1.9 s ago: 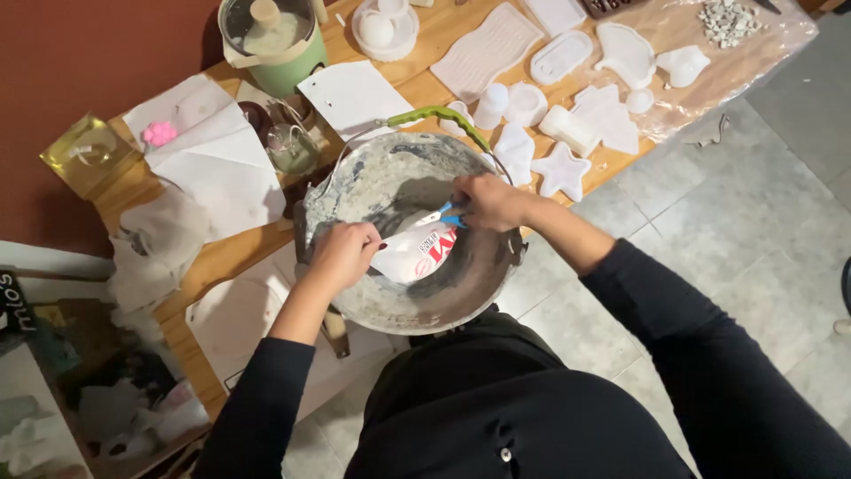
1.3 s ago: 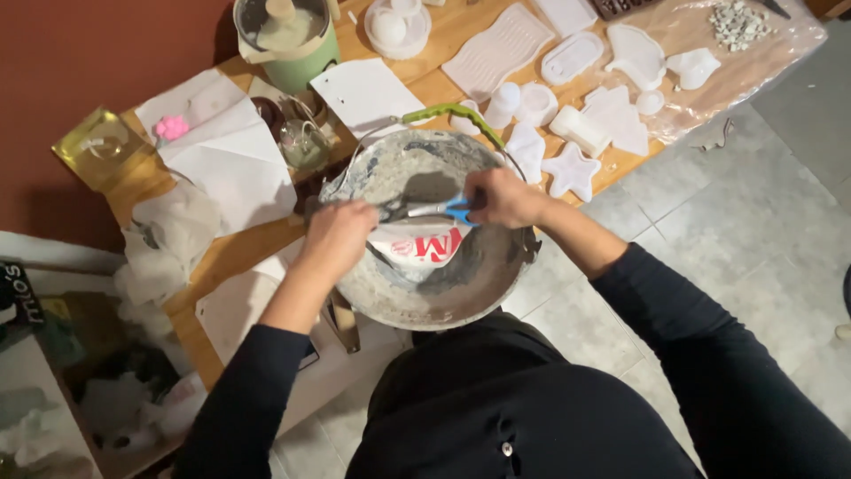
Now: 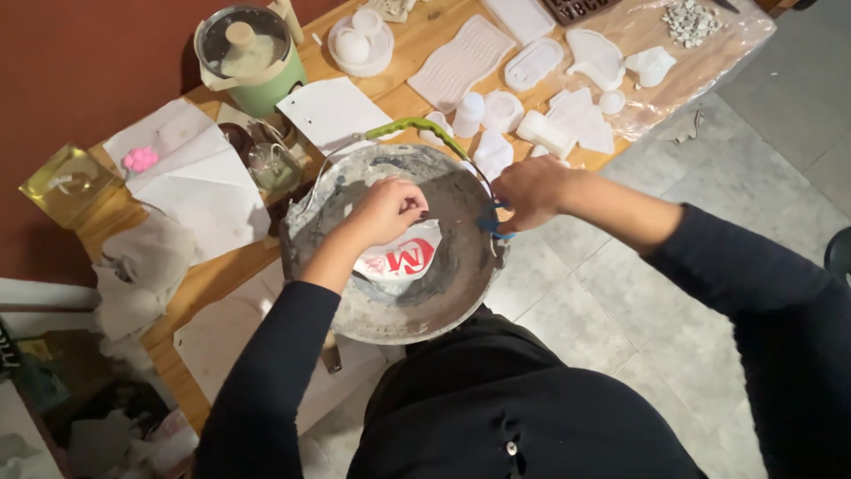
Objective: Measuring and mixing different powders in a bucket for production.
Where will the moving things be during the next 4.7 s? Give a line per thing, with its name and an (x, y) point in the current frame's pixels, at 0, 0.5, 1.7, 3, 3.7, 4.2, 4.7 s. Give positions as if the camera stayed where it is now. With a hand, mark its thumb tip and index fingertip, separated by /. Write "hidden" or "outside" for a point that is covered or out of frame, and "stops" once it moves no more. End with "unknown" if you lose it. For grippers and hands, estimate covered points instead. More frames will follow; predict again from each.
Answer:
blue-handled scissors: (489, 225) (456, 227) (415, 245) (366, 188) (221, 266) (211, 265) (211, 265)
thin plastic bag strip: hidden hidden hidden (70, 277) (161, 303) stops
left hand: (422, 210)/(420, 210) (426, 221)/(427, 218) (424, 215)/(423, 210) (37, 272)/(27, 269) (169, 355)/(142, 354) (237, 396)/(226, 382) (309, 297)/(304, 280)
right hand: (501, 237)/(506, 207) (478, 238)/(482, 209) (432, 252)/(436, 223) (389, 209)/(388, 204) (224, 258)/(223, 248) (311, 236)/(316, 213) (389, 233)/(396, 231)

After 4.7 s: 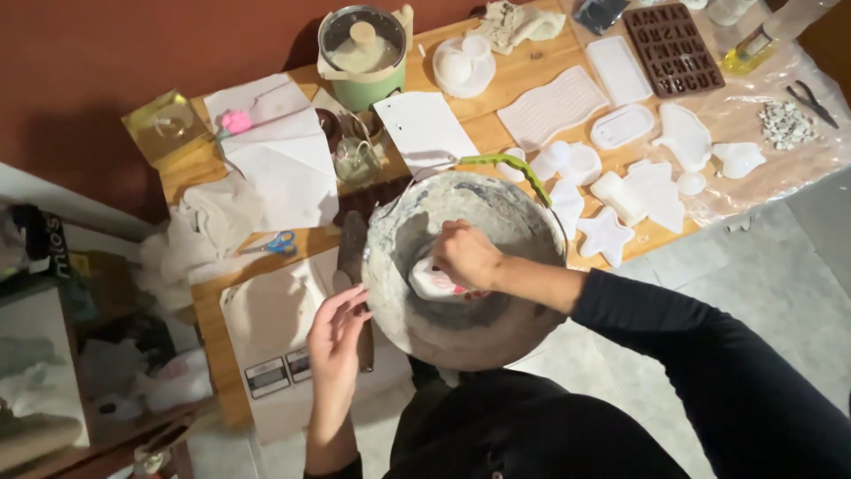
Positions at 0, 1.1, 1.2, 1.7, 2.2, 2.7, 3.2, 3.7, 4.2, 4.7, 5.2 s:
white plastic powder bag with red logo: (439, 278) (391, 262) (395, 262) (423, 270) (429, 281) (423, 281) (424, 277) (429, 276) (433, 266) stops
left hand: (357, 312)/(355, 293) (401, 304)/(385, 261) (402, 301)/(383, 252) (422, 302)/(415, 238) (405, 303)/(413, 257) (388, 259)/(388, 261) (378, 264)/(380, 270) (380, 263)/(392, 264) (384, 252)/(397, 252) stops
right hand: (442, 266)/(449, 266) (456, 250)/(440, 234) (466, 250)/(449, 237) (464, 274)/(464, 271) (484, 273)/(477, 262) (477, 262)/(475, 260) (489, 257)/(486, 252) (473, 257)/(476, 255) (487, 250)/(489, 249) stops

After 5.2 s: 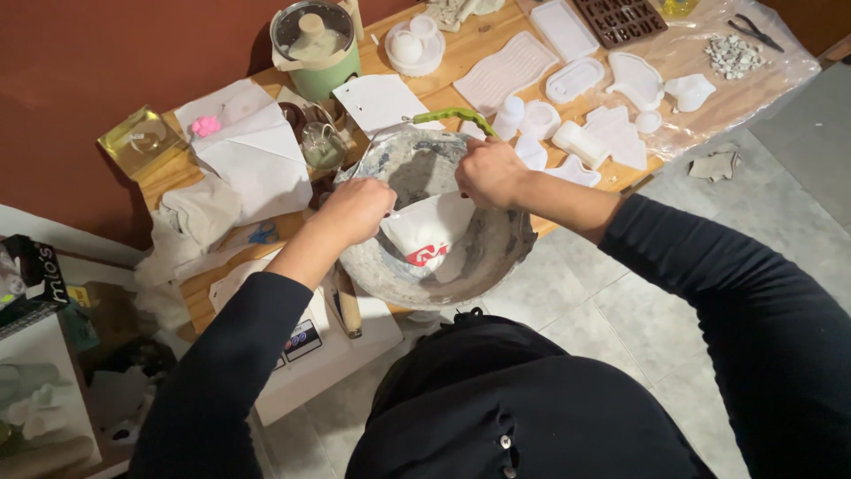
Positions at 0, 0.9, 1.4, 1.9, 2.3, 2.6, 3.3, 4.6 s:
white plastic powder bag with red logo: (427, 233) (428, 231) (430, 228) (431, 227) (430, 226) (428, 225) (429, 223) (428, 187)
left hand: (371, 210)/(383, 211) (370, 210)/(381, 211) (369, 209)/(381, 210) (371, 210)/(381, 211) (369, 207)/(380, 209) (369, 205)/(376, 207) (372, 194)/(375, 196) (367, 176)/(366, 172)
right hand: (468, 192)/(472, 191) (471, 188)/(474, 189) (472, 186)/(476, 187) (475, 185)/(478, 184) (476, 184)/(480, 183) (477, 180)/(479, 178) (482, 175)/(483, 170) (483, 157)/(483, 149)

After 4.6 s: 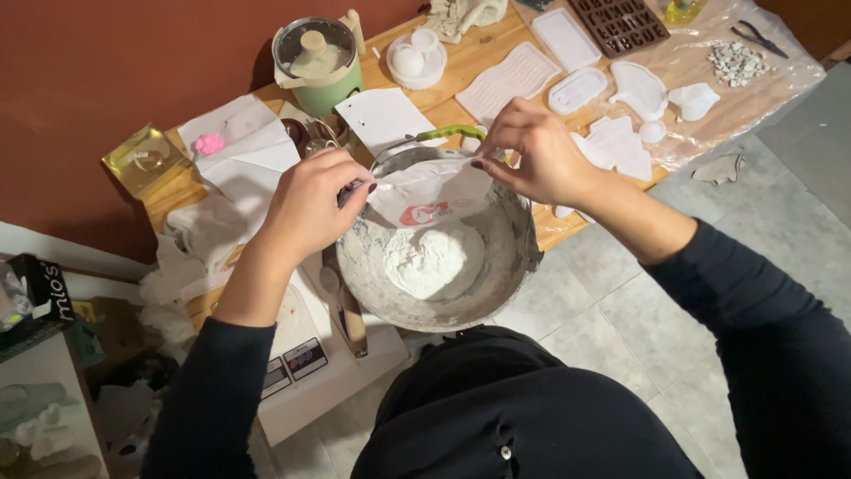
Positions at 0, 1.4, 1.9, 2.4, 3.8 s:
white plastic powder bag with red logo: (428, 196) (427, 199) (448, 213) (431, 240) outside
left hand: (367, 186)/(366, 182) (388, 230)/(390, 253) (453, 267)/(423, 218) (414, 247)/(414, 231) outside
right hand: (483, 165)/(483, 156) (482, 204)/(483, 222) (477, 214)/(491, 225) (460, 228)/(448, 223) outside

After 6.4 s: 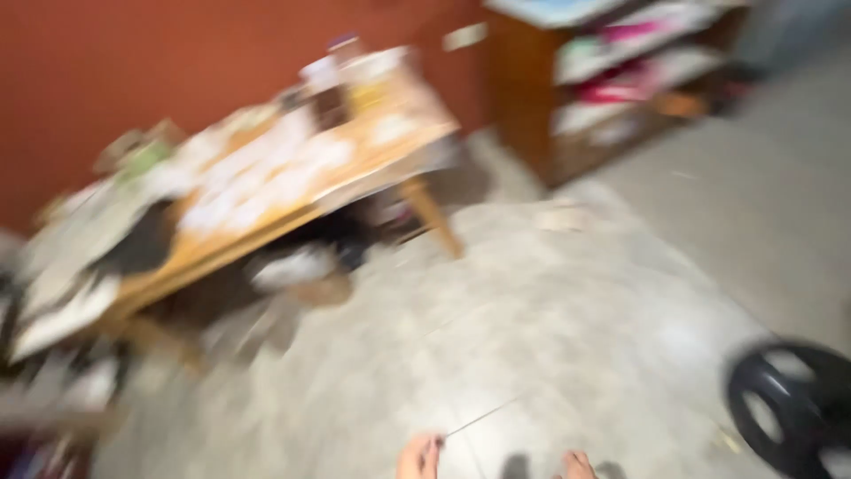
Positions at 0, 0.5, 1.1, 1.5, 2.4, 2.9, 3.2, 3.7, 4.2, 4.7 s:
white rectangular board: outside outside outside outside (2, 445) outside stops
left hand: (431, 436)/(439, 431) (220, 472)/(229, 448) outside outside outside outside outside outside outside outside
right hand: (555, 448)/(548, 445) (352, 376)/(345, 401) outside outside (7, 450)/(18, 458) (17, 456)/(26, 462) (10, 442)/(19, 439) outside outside outside

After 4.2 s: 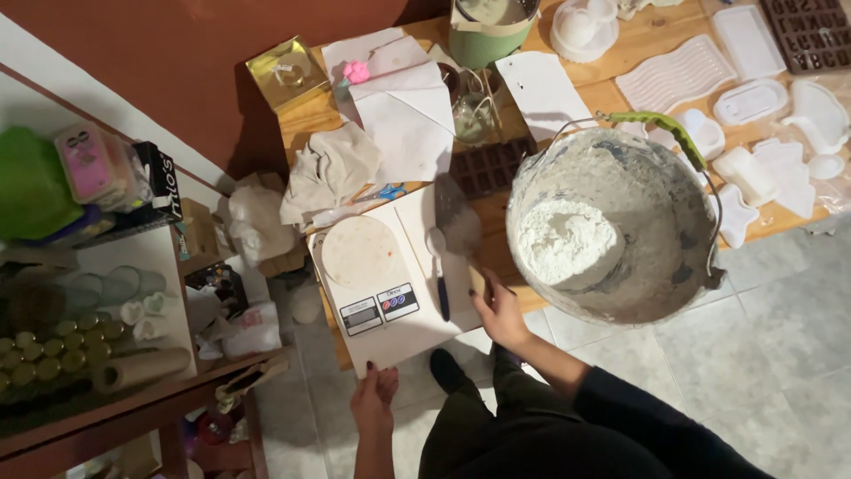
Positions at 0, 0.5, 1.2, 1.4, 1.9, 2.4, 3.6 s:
trowel with wooden handle: (465, 249) (463, 240) (453, 262) (459, 264) (451, 264) stops
left hand: (369, 367)/(381, 368) (365, 362)/(380, 367) (378, 361)/(385, 367) (385, 325)/(330, 300) (403, 279)/(322, 268) (377, 360)/(318, 362) (491, 404)/(488, 396)
right hand: (474, 295)/(483, 268) (475, 299)/(486, 266) (467, 314)/(474, 282) (485, 321)/(494, 282) (508, 350)/(516, 312) (535, 416)/(527, 400) (514, 367)/(517, 365)

